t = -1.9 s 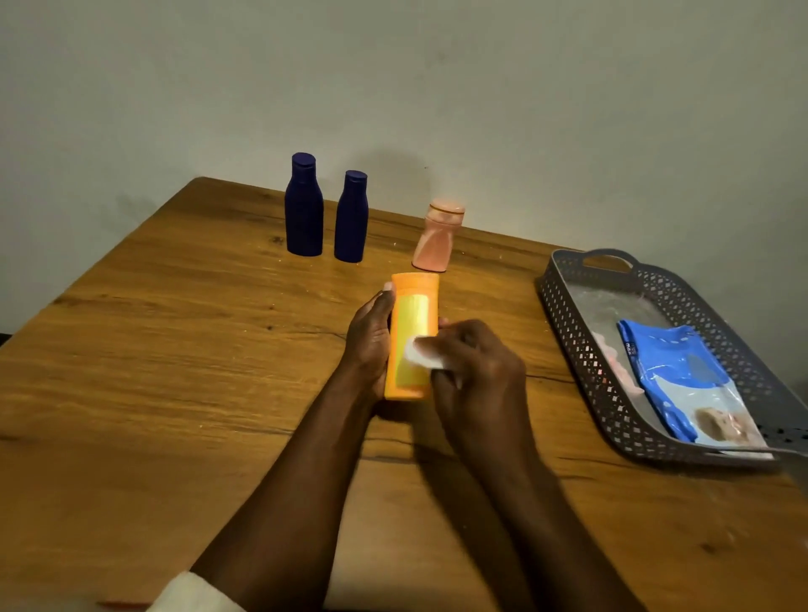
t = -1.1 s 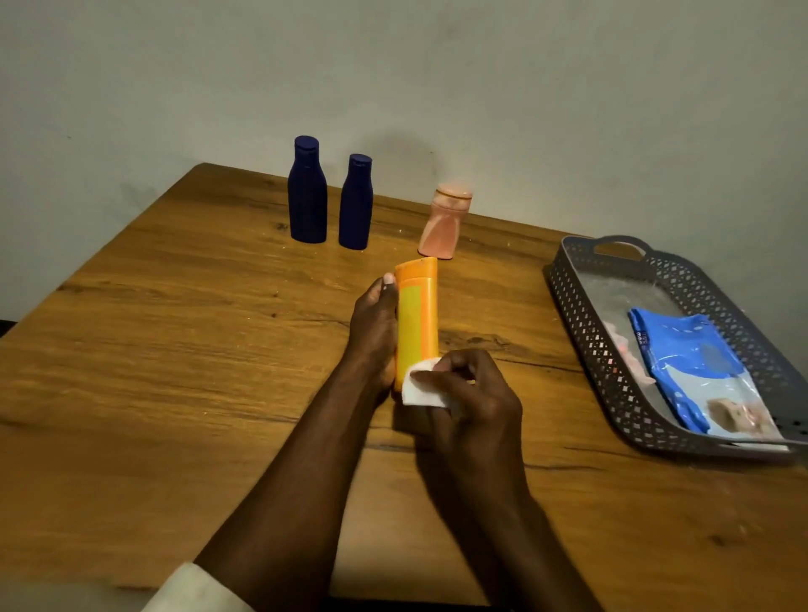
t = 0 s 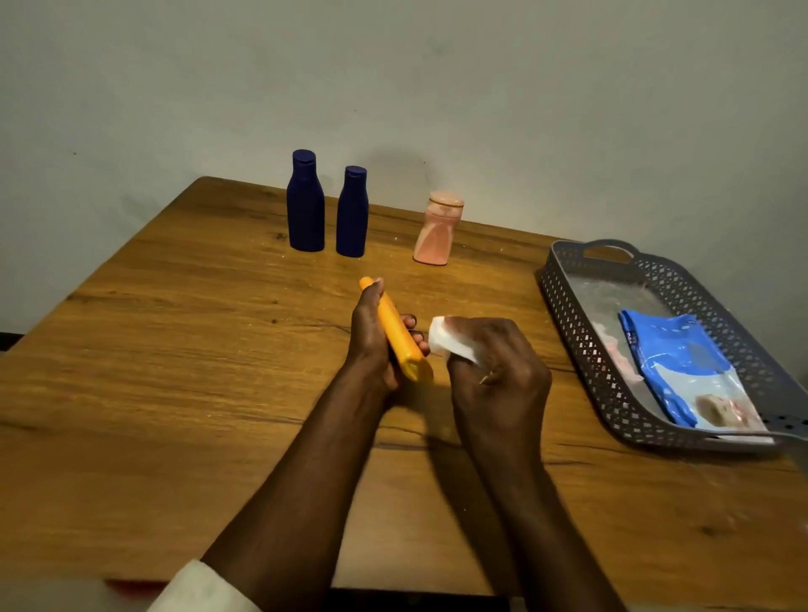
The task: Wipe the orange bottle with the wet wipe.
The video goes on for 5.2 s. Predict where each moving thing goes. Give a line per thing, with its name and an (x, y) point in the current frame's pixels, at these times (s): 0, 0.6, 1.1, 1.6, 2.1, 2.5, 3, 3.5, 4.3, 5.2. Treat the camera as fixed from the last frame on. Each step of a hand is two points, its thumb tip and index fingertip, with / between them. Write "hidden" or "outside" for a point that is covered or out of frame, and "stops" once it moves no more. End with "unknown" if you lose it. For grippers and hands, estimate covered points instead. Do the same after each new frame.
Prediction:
orange bottle with yellow label: (394, 328) (404, 325) (425, 321) (409, 338) (396, 317) (403, 338) (381, 302) (416, 318) (417, 329) (434, 341)
white wet wipe: (447, 338) (397, 388) (446, 292) (428, 373) (414, 356) (421, 399) (440, 388) (513, 341) (435, 369) (440, 308)
left hand: (388, 277)/(408, 304) (386, 265)/(427, 292) (401, 246)/(427, 278) (434, 273)/(399, 306) (411, 298)/(433, 337) (400, 301)/(412, 330) (374, 247)/(372, 266) (447, 357)/(428, 281) (469, 361)/(432, 299) (460, 345)/(440, 282)
right hand: (461, 352)/(452, 315) (406, 410)/(395, 375) (455, 295)/(447, 274) (440, 374)/(427, 344) (431, 366)/(428, 325) (447, 412)/(432, 369) (452, 400)/(446, 362) (507, 339)/(517, 292) (463, 402)/(444, 358) (453, 319)/(457, 297)

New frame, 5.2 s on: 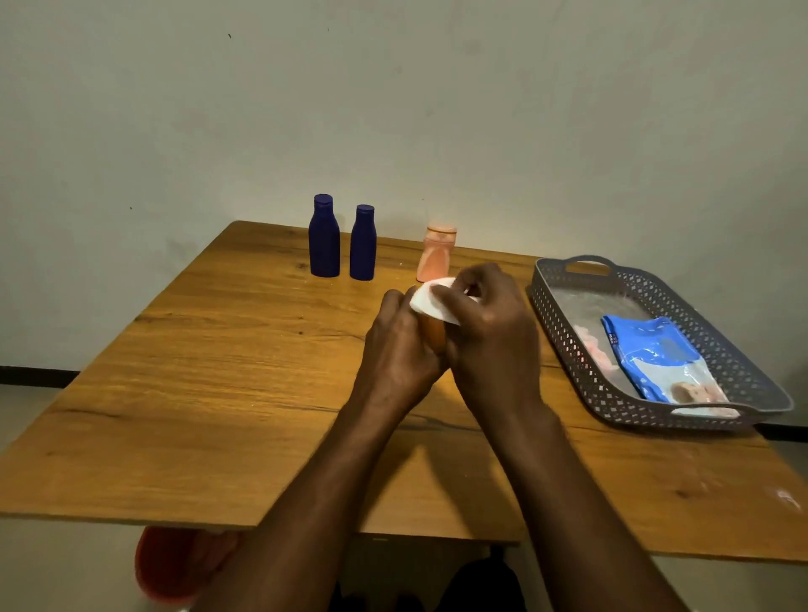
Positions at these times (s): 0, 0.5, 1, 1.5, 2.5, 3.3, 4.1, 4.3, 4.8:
orange bottle with yellow label: (432, 332) (448, 311) (439, 371) (439, 359) (424, 367) (424, 354) (416, 376) (421, 361) (417, 352)
white wet wipe: (433, 300) (482, 329) (443, 297) (467, 309) (451, 310) (454, 297) (435, 302) (450, 303) (453, 304)
left hand: (452, 333)/(434, 286) (473, 322)/(433, 263) (444, 314)/(459, 293) (428, 292)/(446, 278) (413, 314)/(428, 298) (425, 305)/(443, 290) (445, 329)/(443, 298) (425, 316)/(442, 304) (403, 308)/(384, 272)
right hand: (443, 308)/(445, 292) (493, 333)/(481, 319) (453, 311)/(444, 285) (469, 318)/(473, 294) (461, 324)/(459, 295) (465, 311)/(460, 282) (440, 318)/(440, 288) (453, 312)/(454, 282) (459, 315)/(460, 285)

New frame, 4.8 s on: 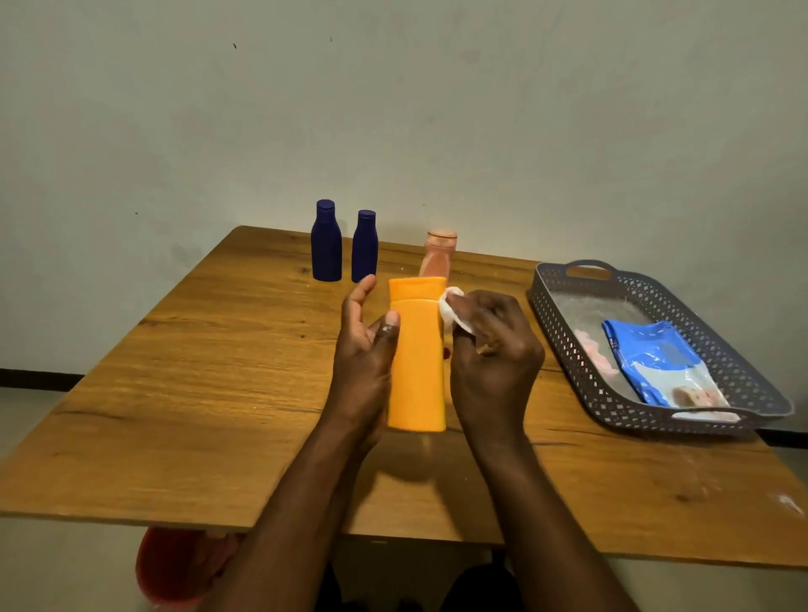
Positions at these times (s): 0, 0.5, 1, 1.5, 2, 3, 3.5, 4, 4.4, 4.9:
orange bottle with yellow label: (417, 355) (420, 359) (397, 335) (404, 334) (378, 276) (405, 241) (411, 245) (408, 249) stops
white wet wipe: (452, 308) (439, 295) (396, 385) (428, 308) (442, 333) (446, 316) stops
left hand: (403, 312)/(384, 276) (434, 322)/(444, 294) (366, 287)/(418, 310) (385, 290)/(403, 281) (342, 253)/(348, 253) (403, 233)/(413, 209) (406, 235)/(412, 213) (404, 237)/(407, 215) (401, 238)/(411, 214) (429, 242)/(425, 204)
right hand: (458, 319)/(459, 289) (446, 304)/(444, 277) (408, 394)/(388, 360) (430, 314)/(428, 289) (430, 333)/(447, 304) (438, 311)/(439, 301) stops

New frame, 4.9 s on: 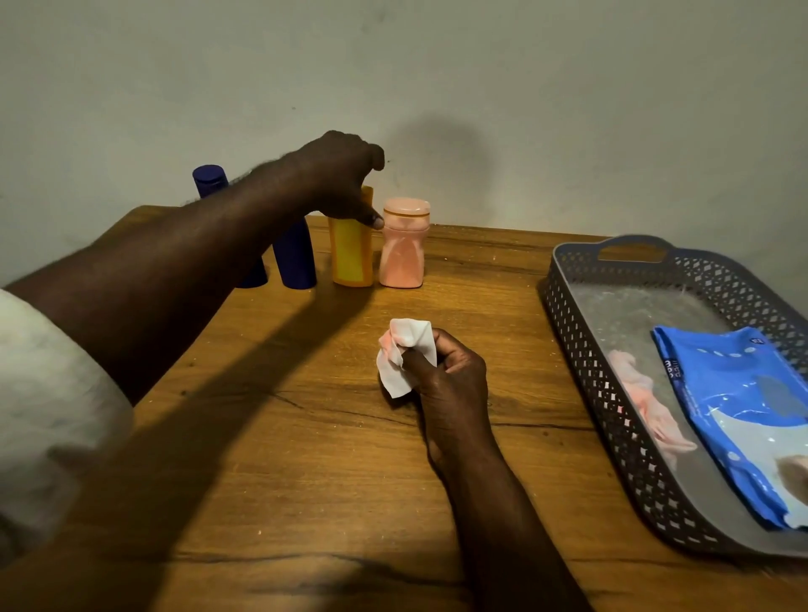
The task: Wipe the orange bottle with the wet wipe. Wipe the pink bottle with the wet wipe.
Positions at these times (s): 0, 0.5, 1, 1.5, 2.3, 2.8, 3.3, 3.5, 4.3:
white wet wipe: (405, 353) (405, 354) (405, 353) (448, 363) (449, 522) (451, 574) (397, 504) (332, 520) (316, 546)
pink bottle: (404, 244) (403, 247) (435, 241) (417, 297) (375, 534) (383, 533) (393, 509) (375, 519) (362, 535)
left hand: (384, 224)/(379, 161) (408, 228)/(400, 190) (435, 211)/(434, 182) (425, 252)/(423, 193) (309, 482)/(393, 490) (319, 480)/(405, 482) (339, 452)/(413, 450) (336, 452)/(405, 484) (322, 466)/(396, 474)
right hand: (390, 346)/(391, 331) (390, 345)/(395, 331) (392, 348)/(396, 329) (424, 348)/(426, 330) (434, 520)/(441, 492) (424, 547)/(414, 530) (409, 510)/(393, 471) (356, 542)/(343, 501) (333, 574)/(323, 563)

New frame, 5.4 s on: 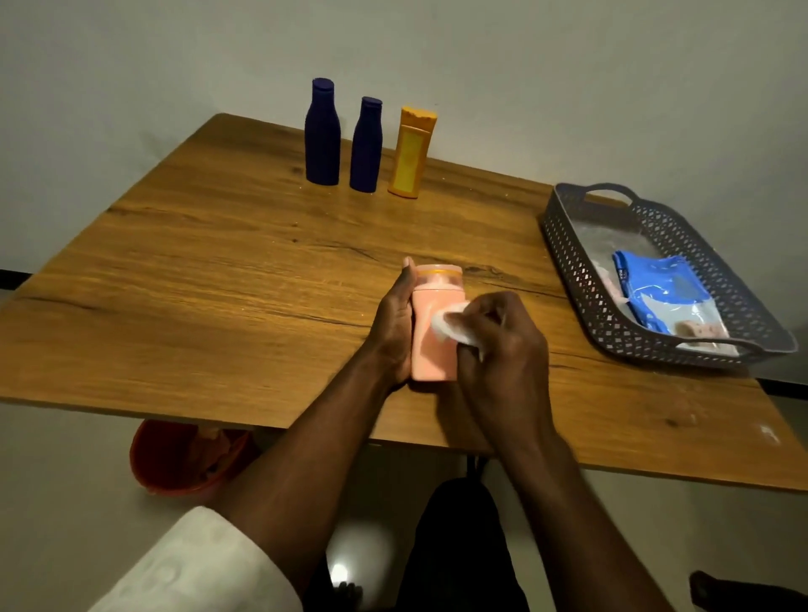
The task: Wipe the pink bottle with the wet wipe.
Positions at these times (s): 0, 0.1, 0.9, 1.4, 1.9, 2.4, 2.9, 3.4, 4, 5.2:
white wet wipe: (451, 324) (457, 285) (458, 292) (445, 345) (447, 268) (412, 356) (440, 258) (422, 357) (442, 311) (425, 332)
pink bottle: (436, 323) (440, 324) (436, 325) (428, 313) (424, 320) (406, 307) (425, 310) (422, 307) (416, 303) (415, 300)
left hand: (416, 259)/(463, 293) (424, 261)/(466, 288) (420, 260)/(460, 286) (417, 259)/(414, 263) (423, 264)/(443, 279) (403, 255)/(433, 271) (408, 263)/(435, 276) (417, 256)/(430, 271) (392, 258)/(415, 274) (404, 251)/(412, 266)
right hand: (466, 342)/(452, 313) (472, 297)/(459, 272) (473, 289)/(461, 273) (448, 362)/(443, 328) (458, 275)/(450, 244) (413, 369)/(404, 334) (449, 264)/(445, 238) (422, 366)/(415, 339) (444, 312)/(439, 292) (428, 338)/(419, 308)

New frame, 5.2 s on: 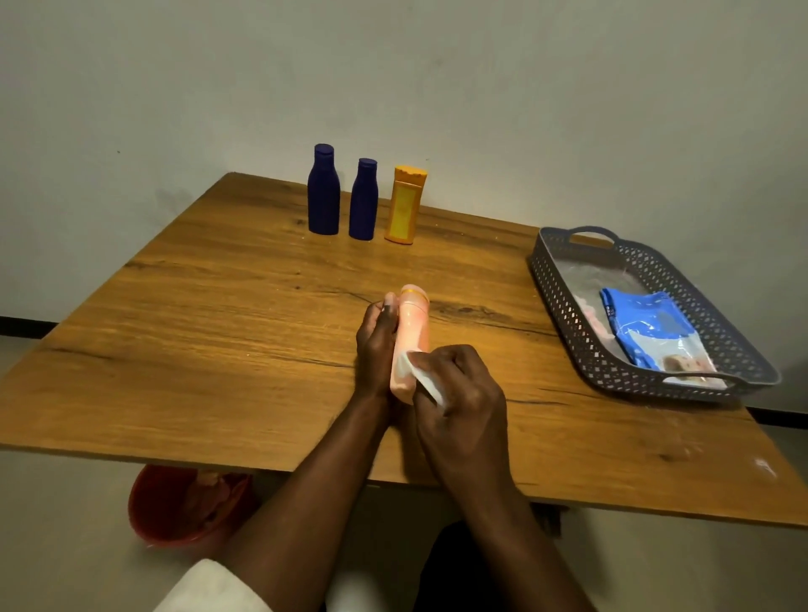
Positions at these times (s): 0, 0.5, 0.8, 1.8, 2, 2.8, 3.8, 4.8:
white wet wipe: (418, 374) (414, 323) (413, 397) (459, 301) (434, 318) (428, 368) (423, 372) (430, 369)
pink bottle: (410, 342) (411, 347) (422, 342) (425, 344) (418, 345) (406, 339) (401, 315) (426, 332)
left hand: (399, 297)/(407, 310) (414, 315)/(427, 313) (407, 302)/(427, 320) (409, 315)/(419, 313) (402, 312)/(417, 310) (421, 301)/(426, 325) (400, 273)/(419, 291) (465, 343)/(457, 307)
right hand: (421, 380)/(413, 351) (419, 326)/(419, 305) (416, 416)/(411, 379) (465, 305)/(458, 284) (436, 321)/(429, 299) (445, 381)/(432, 343) (438, 371)/(424, 351) (444, 384)/(428, 342)

